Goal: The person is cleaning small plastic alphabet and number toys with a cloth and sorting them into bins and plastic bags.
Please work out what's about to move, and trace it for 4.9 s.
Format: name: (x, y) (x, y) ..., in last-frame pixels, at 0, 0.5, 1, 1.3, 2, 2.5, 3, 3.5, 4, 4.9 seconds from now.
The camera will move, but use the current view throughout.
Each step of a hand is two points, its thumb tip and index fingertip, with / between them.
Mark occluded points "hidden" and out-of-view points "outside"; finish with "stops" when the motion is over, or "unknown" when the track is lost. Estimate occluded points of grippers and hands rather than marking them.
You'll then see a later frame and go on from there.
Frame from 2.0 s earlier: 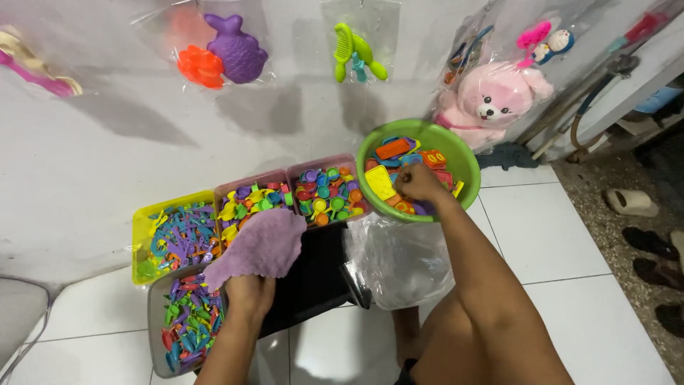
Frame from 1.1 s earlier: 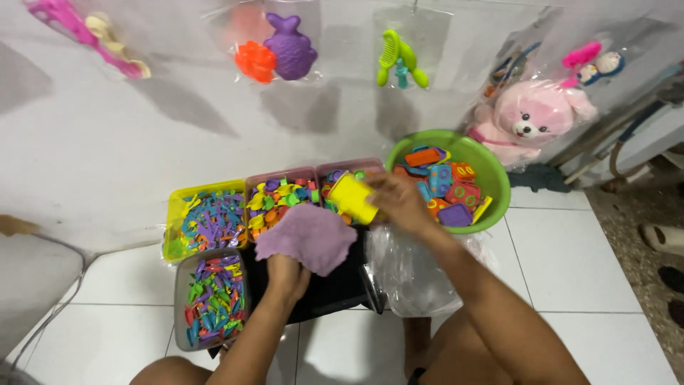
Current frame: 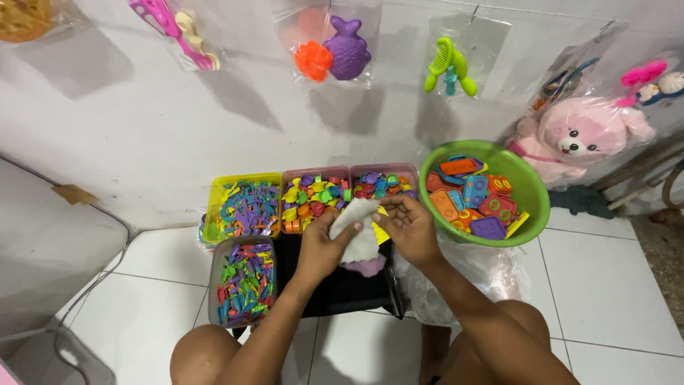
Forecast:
purple and white cloth: (358, 233) (355, 235) (353, 229) (357, 231) (349, 297) (352, 339) (347, 342) (349, 354) (331, 320) (342, 221)
yellow toy stove: (381, 227) (370, 214) (369, 213) (368, 211) (366, 234) (324, 209) (317, 211) (319, 216) (302, 207) (332, 223)
left hand: (361, 231)/(355, 223) (345, 225)/(351, 210) (347, 224)/(349, 203) (352, 230)/(352, 203) (354, 224)/(354, 208) (312, 210)/(308, 201) (289, 207)/(314, 193) (292, 211)/(318, 195) (275, 203)/(294, 187) (340, 224)/(354, 224)
right hand: (374, 218)/(377, 200) (362, 220)/(362, 201) (364, 219)/(368, 199) (363, 220)/(363, 195) (366, 215)/(363, 202) (352, 284)/(351, 282) (347, 358)/(347, 344) (343, 354)/(341, 351) (356, 304)/(358, 300) (382, 232)/(385, 203)

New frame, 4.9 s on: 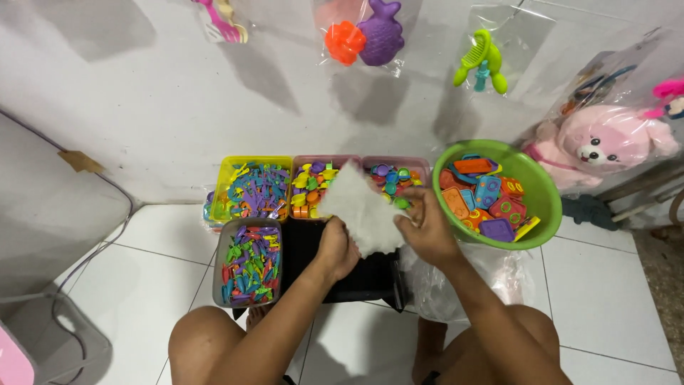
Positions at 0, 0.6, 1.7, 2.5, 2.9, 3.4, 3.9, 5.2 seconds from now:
purple and white cloth: (361, 210) (358, 200) (375, 256) (379, 248) (377, 247) (374, 251) (369, 251) (364, 256)
yellow toy stove: (348, 212) (365, 223) (336, 244) (363, 262) (362, 261) (356, 265) (352, 269) (343, 261)
left hand: (357, 213)/(370, 215) (361, 221)/(359, 199) (330, 241)/(329, 220) (359, 262)/(357, 234) (357, 255)/(358, 232) (347, 248)/(362, 241) (340, 242)/(361, 249) (313, 238)/(340, 229)
right hand: (399, 225)/(404, 196) (384, 229)/(383, 228) (391, 248)/(384, 252) (380, 256)/(368, 234) (377, 261)/(364, 242) (370, 271)/(356, 264) (366, 275)/(361, 281) (362, 278)/(354, 272)

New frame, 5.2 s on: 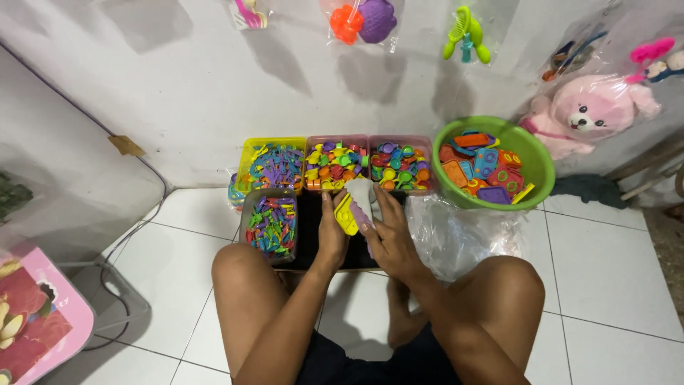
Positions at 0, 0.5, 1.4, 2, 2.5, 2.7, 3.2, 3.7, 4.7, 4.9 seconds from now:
purple and white cloth: (362, 202) (359, 189) (355, 164) (343, 131) (383, 117) (359, 123) (355, 131) (367, 112) (359, 109) (363, 108)
yellow toy stove: (346, 215) (345, 206) (338, 177) (335, 149) (343, 128) (340, 138) (336, 142) (339, 134) (343, 133) (346, 130)
left hand: (319, 192)/(344, 189) (315, 185)/(346, 178) (323, 151)/(340, 149) (325, 121)/(339, 127) (321, 107)/(345, 105) (323, 116)/(346, 112) (315, 122)/(338, 113) (323, 121)/(340, 107) (334, 116)/(349, 103) (338, 114)/(351, 98)
right hand: (362, 225)/(356, 222) (362, 211)/(351, 201) (356, 178)/(344, 163) (346, 153)/(334, 145) (400, 114)/(390, 118) (348, 139)/(351, 152) (359, 140)/(354, 146) (350, 133)/(362, 145) (346, 124)/(354, 146) (354, 127)/(357, 147)

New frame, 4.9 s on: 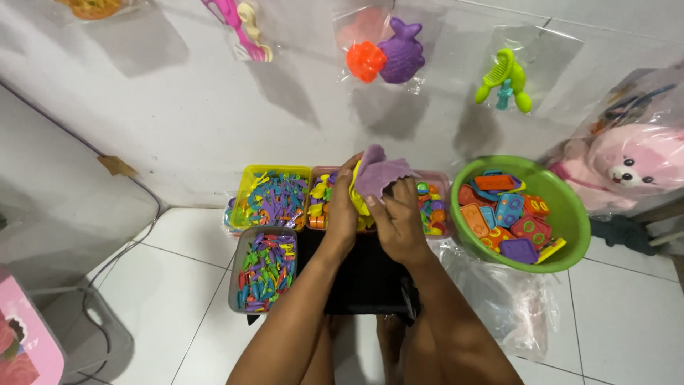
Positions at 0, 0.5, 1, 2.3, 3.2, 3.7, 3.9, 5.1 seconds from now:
purple and white cloth: (379, 173) (379, 198) (381, 176) (379, 184) (365, 198) (363, 189) (372, 196) (379, 196)
yellow toy stove: (358, 189) (351, 190) (363, 198) (353, 193) (340, 207) (341, 200) (350, 205) (358, 202)
left hand: (350, 173)/(365, 153) (362, 174)/(336, 165) (354, 179)/(352, 178) (342, 181)/(367, 173) (331, 187)/(348, 187) (328, 181)/(343, 182) (344, 190)/(360, 188) (337, 168)/(365, 174)
right hand: (368, 195)/(371, 215) (385, 207)/(394, 238) (378, 197)/(386, 223) (366, 213)/(390, 238) (354, 237)/(383, 255) (360, 231)/(382, 252) (361, 233)/(381, 255) (371, 225)/(392, 246)

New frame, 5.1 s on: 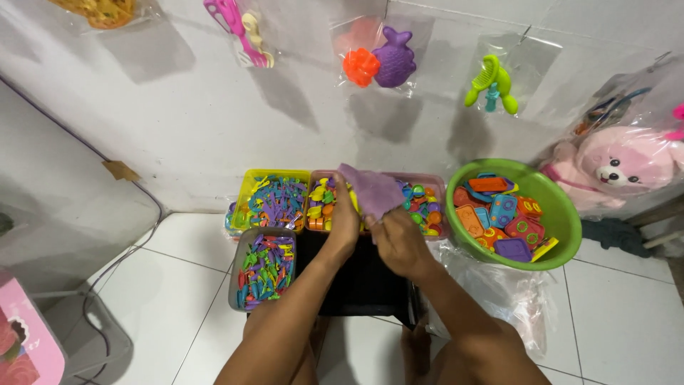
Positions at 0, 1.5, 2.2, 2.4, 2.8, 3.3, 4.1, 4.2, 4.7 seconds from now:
purple and white cloth: (373, 191) (368, 196) (366, 197) (359, 199) (413, 181) (389, 199) (417, 207) (410, 210) (374, 229)
yellow toy stove: (353, 198) (341, 205) (334, 203) (336, 205) (344, 196) (376, 208) (368, 283) (366, 285) (363, 281)
left hand: (333, 164)/(360, 172) (329, 180)/(350, 186) (323, 182)/(339, 184) (323, 178)/(341, 182) (323, 176)/(343, 181) (363, 188)/(380, 212) (367, 281)/(363, 274) (364, 280)/(358, 265) (373, 244)/(369, 234)
right hand: (365, 219)/(385, 240) (348, 225)/(369, 248) (352, 227)/(371, 248) (369, 223)/(372, 248) (404, 204)/(401, 230) (389, 210)/(393, 234) (439, 205)/(442, 208) (428, 205)/(430, 206) (400, 219)/(396, 212)

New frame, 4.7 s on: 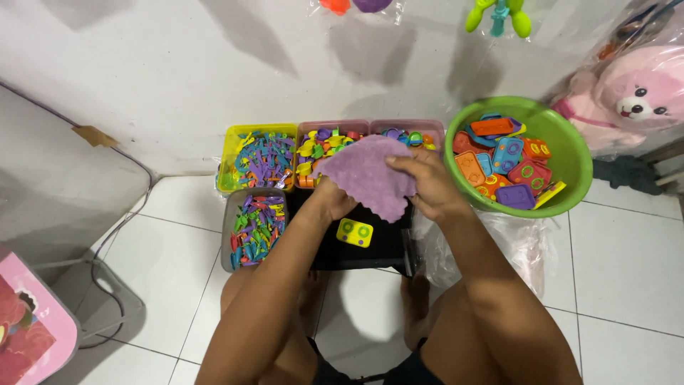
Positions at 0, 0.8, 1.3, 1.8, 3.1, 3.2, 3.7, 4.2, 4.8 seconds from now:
purple and white cloth: (368, 174) (444, 138) (431, 137) (396, 156) (388, 147) (390, 154) (389, 155) (405, 149) (407, 165)
small orange toy pan: hidden hidden (414, 128) hidden hidden hidden (382, 141) (401, 132) (401, 138)
left hand: (370, 190)/(365, 180) (394, 169)/(390, 165) (408, 129)/(411, 119) (382, 162)/(391, 150) (375, 159)/(384, 152) (380, 153)/(385, 143) (378, 135)/(376, 138) (399, 163)/(398, 163) (400, 153)/(405, 121)
right hand: (394, 161)/(389, 154) (465, 138)/(475, 119) (447, 133)/(436, 113) (405, 156)/(400, 148) (402, 150)/(394, 141) (395, 153)/(394, 139) (403, 147)/(396, 139) (412, 139)/(416, 133) (416, 145)/(407, 144)

